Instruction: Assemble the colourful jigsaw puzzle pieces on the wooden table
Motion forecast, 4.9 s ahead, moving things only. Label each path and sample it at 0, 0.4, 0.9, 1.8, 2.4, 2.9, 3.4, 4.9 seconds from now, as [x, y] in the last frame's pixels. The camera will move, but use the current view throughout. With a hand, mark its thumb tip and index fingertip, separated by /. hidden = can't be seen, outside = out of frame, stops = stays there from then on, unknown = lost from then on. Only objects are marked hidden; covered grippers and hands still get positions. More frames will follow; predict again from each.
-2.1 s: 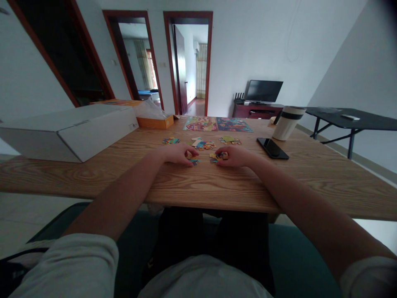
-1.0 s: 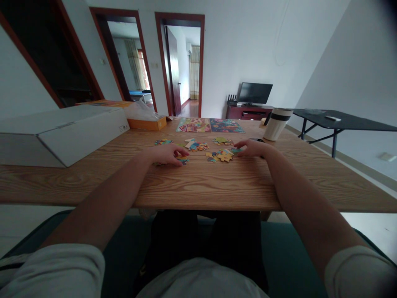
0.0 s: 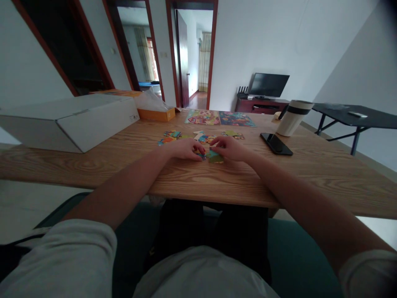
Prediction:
green and teal corner puzzle piece: [215, 156] [213, 158] [210, 160] [206, 163] [205, 162] [205, 164] [210, 162] [212, 163]
left hand: [201, 161]/[204, 156] [201, 160]/[205, 155] [203, 157]/[206, 155] [197, 158]/[201, 153] [201, 159]/[202, 153] [203, 157]/[202, 151] [187, 158]/[196, 149] [194, 158]/[199, 147]
right hand: [213, 148]/[211, 147] [213, 152]/[210, 153] [209, 169]/[203, 159] [210, 170]/[208, 160] [208, 171]/[208, 161] [211, 171]/[209, 161] [216, 168]/[212, 159] [221, 156]/[218, 143]

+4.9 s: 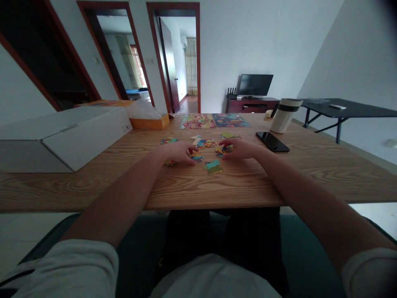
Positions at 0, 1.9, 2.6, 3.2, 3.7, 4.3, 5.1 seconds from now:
green and teal corner puzzle piece: [213, 167] [213, 167] [215, 166] [218, 160] [218, 160] [218, 170] [214, 170]
teal puzzle piece with red and yellow leaves: [173, 141] [173, 141] [175, 141] [186, 136] [200, 167] [201, 173] [202, 173]
right hand: [223, 159]/[218, 145] [230, 150]/[228, 144] [211, 174]/[205, 160] [221, 168]/[215, 159] [221, 167]/[216, 159] [222, 181]/[217, 168] [215, 181]/[207, 172]

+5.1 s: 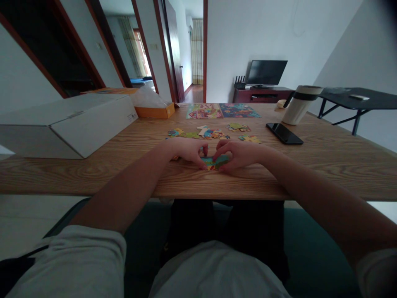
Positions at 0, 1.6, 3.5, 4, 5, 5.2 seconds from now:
left hand: [208, 170]/[207, 156] [200, 154]/[202, 153] [204, 158]/[206, 148] [183, 123]/[180, 123] [178, 137]/[171, 130] [179, 136]/[175, 126]
right hand: [221, 172]/[213, 163] [217, 169]/[206, 159] [271, 135]/[284, 123] [269, 133]/[289, 121] [242, 130]/[245, 125] [243, 130]/[245, 126]

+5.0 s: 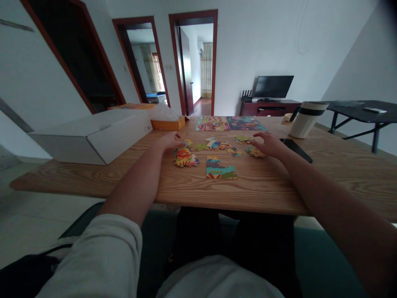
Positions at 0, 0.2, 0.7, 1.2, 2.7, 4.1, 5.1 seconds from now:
blue and yellow puzzle piece: [187, 142] [186, 142] [199, 143] [223, 153] [223, 163] stops
left hand: [187, 148]/[181, 142] [189, 147]/[185, 138] [200, 140]/[201, 132] [219, 154]/[221, 144] [221, 169]/[223, 159] [218, 183]/[224, 164] [218, 154]/[216, 147]
right hand: [249, 143]/[251, 138] [249, 143]/[252, 139] [241, 146]/[240, 143] [227, 149]/[225, 148] [227, 164]/[227, 159] [235, 157]/[235, 153] [242, 154]/[238, 151]

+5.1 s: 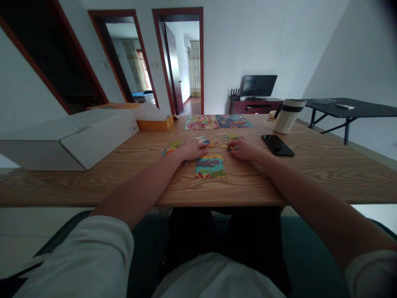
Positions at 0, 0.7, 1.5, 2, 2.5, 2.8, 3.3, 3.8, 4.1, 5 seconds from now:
orange and yellow puzzle piece: hidden hidden [202, 144] [202, 144] [202, 144] [201, 145] [201, 144] [209, 153] stops
left hand: [208, 152]/[206, 145] [205, 150]/[206, 145] [196, 145]/[195, 142] [198, 148]/[190, 139] [198, 149]/[197, 141] [200, 148]/[196, 144] [198, 138]/[196, 141] [203, 154]/[206, 150] [204, 157]/[207, 154] [205, 154]/[209, 148]
right hand: [231, 151]/[228, 148] [231, 150]/[227, 147] [231, 151]/[227, 148] [230, 150]/[226, 148] [229, 150]/[226, 148] [229, 150]/[225, 148] [228, 150]/[225, 148] [217, 156]/[215, 153] [218, 155]/[216, 155] [219, 153]/[215, 154]

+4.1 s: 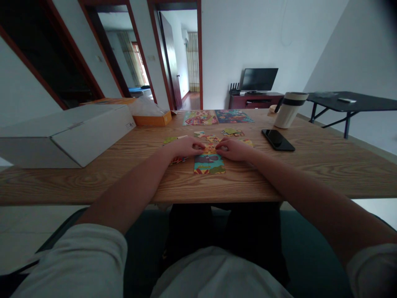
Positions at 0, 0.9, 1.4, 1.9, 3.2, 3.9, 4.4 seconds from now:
green and teal corner puzzle piece: [216, 167] [216, 167] [216, 167] [216, 167] [217, 168] [213, 176] [213, 176]
blue and purple edge puzzle piece: [201, 158] [201, 158] [201, 158] [201, 158] [201, 159] [196, 165] [196, 165]
teal puzzle piece with red and yellow leaves: [201, 169] [201, 169] [201, 169] [201, 169] [201, 169] [197, 178] [197, 178]
orange and brown patterned puzzle piece: [212, 138] [212, 138] [212, 138] [212, 138] [212, 138] [210, 139] [222, 134]
left hand: [202, 153]/[206, 150] [203, 150]/[208, 144] [206, 149]/[212, 144] [205, 149]/[209, 146] [210, 158]/[210, 153] [192, 150]/[193, 135] [182, 149]/[176, 148]
right hand: [217, 151]/[215, 151] [218, 149]/[214, 149] [219, 148]/[215, 148] [220, 148]/[218, 148] [226, 143]/[224, 142] [212, 144]/[207, 137] [221, 128]/[222, 130]

